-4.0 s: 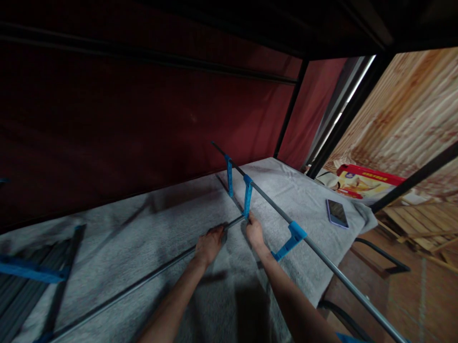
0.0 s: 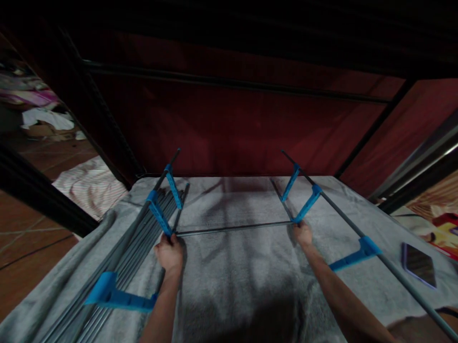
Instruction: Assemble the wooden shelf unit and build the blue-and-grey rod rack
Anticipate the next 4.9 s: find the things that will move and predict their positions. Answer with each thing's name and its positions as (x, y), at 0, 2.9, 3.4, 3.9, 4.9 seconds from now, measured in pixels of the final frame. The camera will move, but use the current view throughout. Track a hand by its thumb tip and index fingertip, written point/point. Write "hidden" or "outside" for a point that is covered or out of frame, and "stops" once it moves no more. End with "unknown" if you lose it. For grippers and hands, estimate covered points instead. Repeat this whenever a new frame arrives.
rack side frame with blue brackets: (329, 219) (337, 232) (337, 232) (337, 232) (333, 227)
rack side frame with blue brackets: (140, 238) (151, 233) stops
grey metal rod: hidden hidden hidden (195, 157) (212, 235)
right hand: (296, 224)/(296, 221) (281, 259)/(278, 246) (282, 259)/(278, 246) (288, 258)/(280, 247) (299, 237)/(300, 227)

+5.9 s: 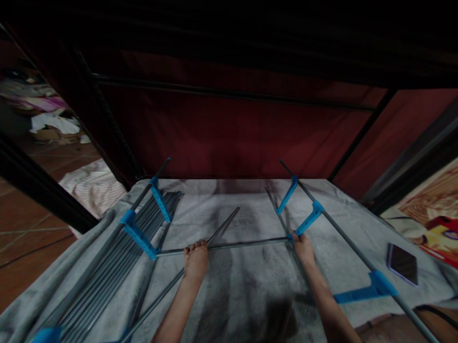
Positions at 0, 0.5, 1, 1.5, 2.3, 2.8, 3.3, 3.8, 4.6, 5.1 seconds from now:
rack side frame with blue brackets: (338, 255) (352, 276) (355, 278) (354, 276) (358, 278) (361, 281) (361, 281) (362, 281) (361, 275) (358, 262)
rack side frame with blue brackets: (118, 257) (101, 278) (155, 220) stops
grey metal rod: (225, 246) (223, 275) (220, 267) stops
grey metal rod: (193, 262) (194, 284) (231, 266) (220, 252) (208, 248) (205, 245) (208, 242) (206, 238) (215, 237) (219, 240)
left hand: (199, 251)/(203, 244) (192, 283)/(199, 272) (238, 262)/(235, 253) (234, 248)/(240, 241) (235, 245)/(242, 237) (234, 241)/(240, 234) (233, 240)/(240, 233) (232, 238)/(240, 231) (232, 239)/(241, 230) (232, 242)/(241, 233)

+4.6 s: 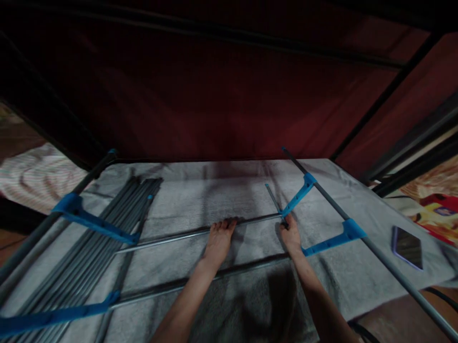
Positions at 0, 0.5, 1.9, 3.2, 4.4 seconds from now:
rack side frame with blue brackets: (376, 272) (373, 258) (345, 239) stops
rack side frame with blue brackets: (47, 316) (47, 316) outside outside (8, 329)
grey metal rod: (204, 232) (208, 234) (216, 230) (216, 226) (218, 226)
left hand: (224, 233)/(235, 221) (224, 236)/(235, 225) (130, 238)/(131, 235) (131, 244)/(128, 238) (139, 246)/(138, 245)
right hand: (281, 225)/(284, 215) (280, 226)/(284, 215) (205, 236)/(189, 234) (207, 233)/(191, 233) (209, 233)/(193, 233)

